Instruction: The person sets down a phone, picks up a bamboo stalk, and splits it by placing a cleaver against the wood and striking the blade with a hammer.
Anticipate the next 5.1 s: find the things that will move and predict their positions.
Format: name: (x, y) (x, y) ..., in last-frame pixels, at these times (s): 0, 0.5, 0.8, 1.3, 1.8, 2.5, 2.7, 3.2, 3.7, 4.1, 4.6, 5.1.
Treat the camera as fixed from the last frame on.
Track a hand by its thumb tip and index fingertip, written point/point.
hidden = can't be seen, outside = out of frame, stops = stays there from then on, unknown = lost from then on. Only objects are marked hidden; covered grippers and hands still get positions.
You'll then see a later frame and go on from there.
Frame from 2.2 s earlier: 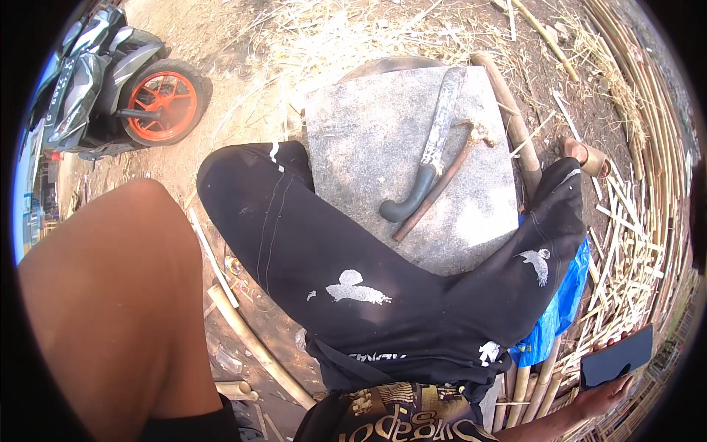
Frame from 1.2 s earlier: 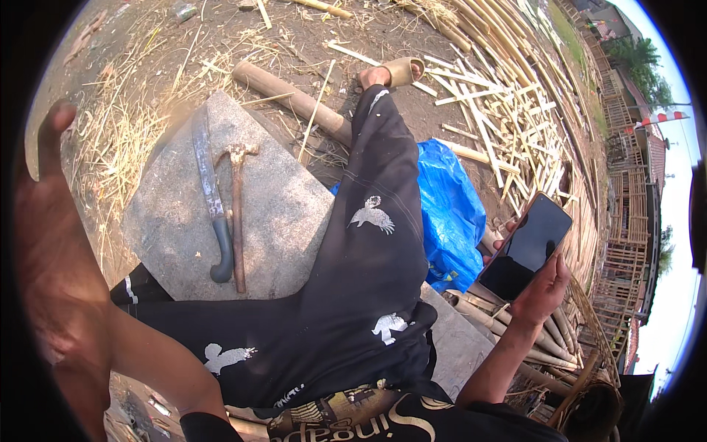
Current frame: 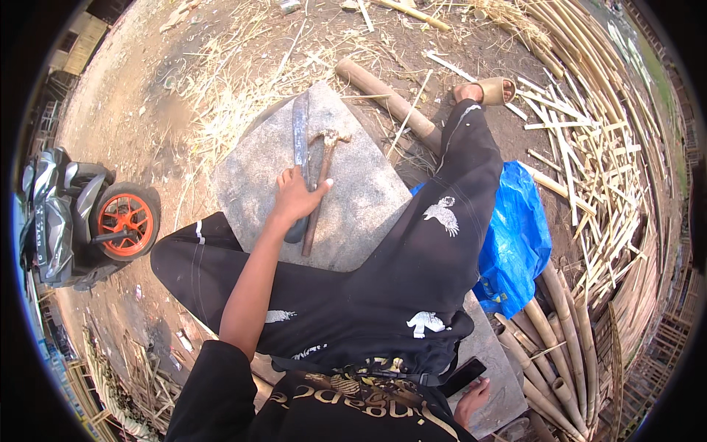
black smartphone: (461, 377) (471, 363) hidden hidden hidden hidden hidden hidden hidden hidden hidden hidden
pale half-round bamboo stalk: (557, 188) (557, 188) (557, 188) (507, 128) (429, 39) (144, 219) (137, 219) (184, 220) (181, 227) (177, 230) (171, 257) (176, 251)
long cleaver with dark handle: (300, 157) (300, 157) (300, 157) (300, 157) (300, 157) (300, 157) (300, 157) (300, 157) (300, 157) (241, 210) (259, 173) (245, 214)
left hand: (334, 184)/(299, 169) (297, 226)/(248, 220) (291, 237)/(241, 231) (290, 244)/(240, 236) (291, 191)/(259, 170) (86, 345)/(62, 299) (99, 338)/(78, 295) (131, 266)/(136, 245) (217, 219)/(242, 224) (191, 226)/(229, 225) (212, 227)/(245, 224) (224, 227)/(257, 233)
right hand: (488, 380)/(481, 379) (543, 226)/(542, 229) (519, 164)/(516, 170) (509, 146)/(511, 150) (496, 83)/(490, 75) (278, 158)/(280, 137) (270, 183)/(269, 163) (235, 220)/(237, 211) (276, 234)/(294, 212) (274, 231)/(289, 223) (281, 193)/(288, 189) (281, 224)/(307, 227)

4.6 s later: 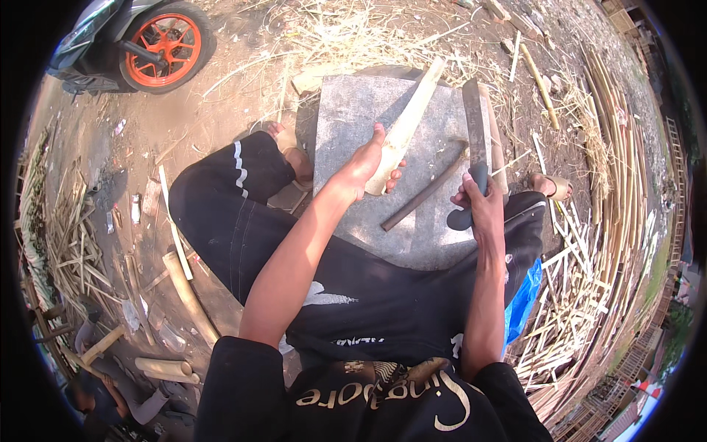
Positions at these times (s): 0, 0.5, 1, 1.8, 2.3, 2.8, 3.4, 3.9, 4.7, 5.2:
pale half-round bamboo stalk: (407, 124) (413, 128) (408, 128) (410, 122) (417, 103) (408, 100) (410, 103) (408, 97) (403, 103) (410, 6)
long cleaver with dark handle: (477, 149) (430, 155) (452, 136) (444, 131) (448, 131) (435, 152) (429, 143) (423, 151) (420, 147) (507, 123)
left hand: (378, 122)/(403, 154) (383, 134)/(400, 171) (377, 121)/(393, 165) (375, 115)/(397, 152) (407, 136)/(370, 161) (373, 127)/(351, 129) (358, 132)/(355, 122) (349, 123)/(356, 114) (349, 128)/(332, 111) outside
right hand: (468, 177)/(467, 177) (432, 190)/(435, 210) (455, 163)/(468, 178) (453, 155)/(468, 171) (457, 163)/(450, 194) (446, 175)/(436, 202) (443, 171)/(428, 198) (437, 172)/(423, 201) (433, 173)/(420, 199) (524, 188)/(482, 216)

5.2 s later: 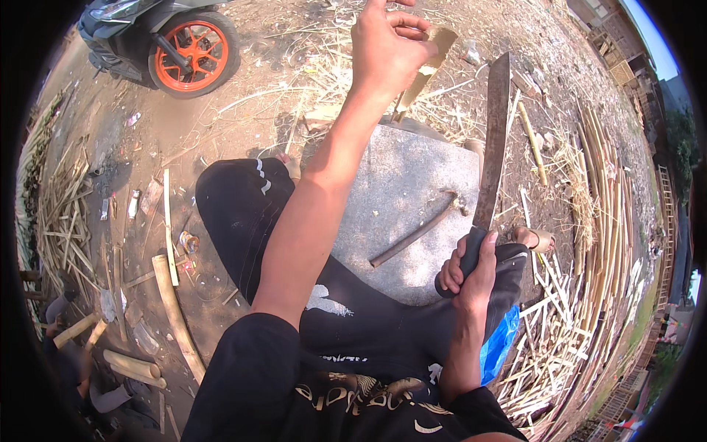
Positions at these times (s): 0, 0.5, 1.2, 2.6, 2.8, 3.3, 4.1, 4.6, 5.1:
pale half-round bamboo stalk: (422, 73) (482, 100) (537, 104) (547, 131) (543, 128) (549, 125) (560, 120) (597, 115) (606, 126)
long cleaver with dark handle: (490, 177) (529, 155) (610, 186) (636, 184) (618, 170) (613, 131) (553, 71) (594, 103) (598, 128)
rusty claw hammer: (421, 231) (421, 231) (421, 231) (421, 231) (421, 231) (426, 231) (434, 231) (531, 241) (673, 200)
left hand: (439, 47)/(413, 10) (505, 80)/(504, 48) (567, 59)/(575, 39) (585, 86)/(578, 69) (570, 82)/(572, 82) (619, 157)/(555, 152) (552, 101)/(502, 98) (564, 159)/(541, 151) (562, 179)/(536, 166)
right hand: (500, 232)/(462, 255) (535, 206)/(493, 234) (603, 249)/(552, 258) (634, 227)/(582, 233) (621, 210)/(567, 217) (606, 182)/(555, 170) (401, 242)/(429, 238) (521, 258)/(515, 262) (668, 271)/(681, 232)

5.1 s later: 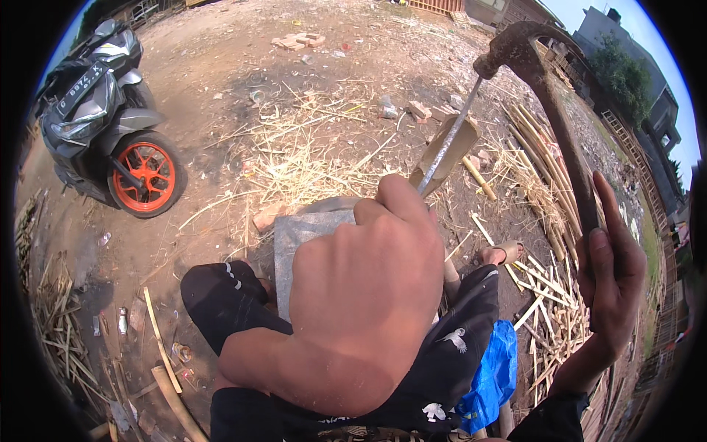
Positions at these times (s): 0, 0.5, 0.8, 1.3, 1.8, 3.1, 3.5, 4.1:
pale half-round bamboo stalk: (445, 152) (449, 159) (461, 153) (442, 142) (447, 148) (472, 150) (428, 153) (424, 147)
long cleaver with dark handle: (437, 160) (453, 178) (462, 168) (425, 140) (434, 145) (466, 152) (408, 101) (401, 101)
rusty claw hammer: (574, 160) (647, 132) (610, 151) (639, 138) (593, 144) (614, 166) (658, 186) (586, 130)
left hand: (418, 224)/(380, 227) (425, 231)/(394, 231) (411, 235)/(382, 230) (401, 197)/(363, 187) (396, 206)/(361, 196) (401, 202)/(386, 191) (382, 136)/(361, 100) (354, 121)/(342, 107)
right hand: (604, 228)/(606, 179) (638, 210)/(645, 156) (622, 226)/(626, 177) (623, 233)/(634, 185) (616, 229)/(617, 176) (609, 238)/(625, 197) (672, 163)/(675, 134) (591, 146)/(594, 126)

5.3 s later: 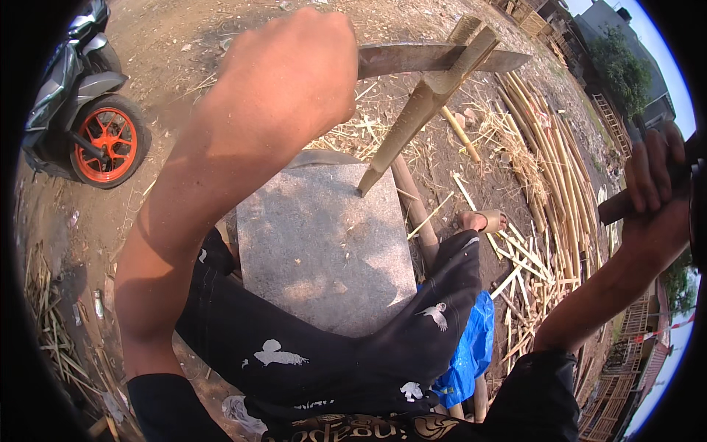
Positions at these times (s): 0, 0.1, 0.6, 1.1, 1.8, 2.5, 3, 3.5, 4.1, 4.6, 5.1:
pale half-round bamboo stalk: (418, 110) (404, 111) (402, 104) (436, 123) (408, 128) (404, 119) (392, 128) (373, 141) (391, 136) (401, 143) (436, 135)
long cleaver with dark handle: (384, 60) (366, 82) (361, 82) (391, 128) (365, 141) (357, 144) (346, 157) (336, 156) (355, 147) (362, 157) (371, 169)
rusty claw hammer: (679, 175) (489, 145) (644, 178) (497, 138) (472, 164) (516, 147) (530, 146) (554, 137) (596, 169) (426, 197) (616, 236)
left hand: (315, 75)/(307, 60) (305, 86)/(299, 74) (308, 99)/(308, 88) (355, 138)/(354, 140) (330, 159)/(326, 158) (322, 162)/(320, 160) (313, 170)/(312, 172) (313, 164)/(310, 164) (329, 161)/(327, 157) (337, 166)/(335, 166) (341, 179)/(341, 178)
right hand: (629, 120)/(588, 149) (535, 137)/(518, 179) unknown

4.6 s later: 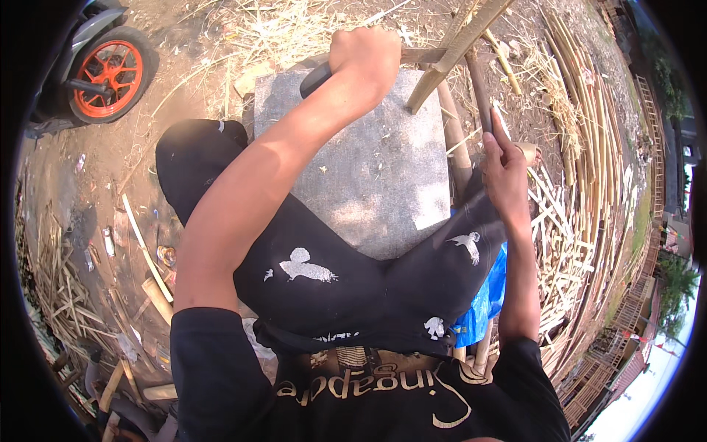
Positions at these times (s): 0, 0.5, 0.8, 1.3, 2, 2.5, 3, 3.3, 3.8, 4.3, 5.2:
pale half-round bamboo stalk: (458, 48) (501, 47) (515, 68) (490, 49) (442, 25) (425, 20) (457, 35) outside (397, 13) (437, 38) (411, 15)
long cleaver with dark handle: (411, 55) (420, 70) (431, 76) (414, 84) (398, 60) (405, 47) (440, 66) (428, 52) (370, 61) (376, 82) (382, 76)
rusty claw hammer: (484, 110) (676, 224) (493, 129) (493, 121) (561, 89) (553, 79) (488, 124) (489, 142) (574, 141) (485, 108) (447, 96)
left hand: (380, 62)/(377, 63) (383, 77)/(383, 76) (386, 80)/(387, 80) (392, 107)/(374, 102) (350, 81)/(340, 85) (355, 61)/(354, 55) (393, 67)/(394, 64) (379, 75)/(375, 69) (324, 90)/(314, 96) (345, 104)/(335, 104) (352, 99)/(348, 105)

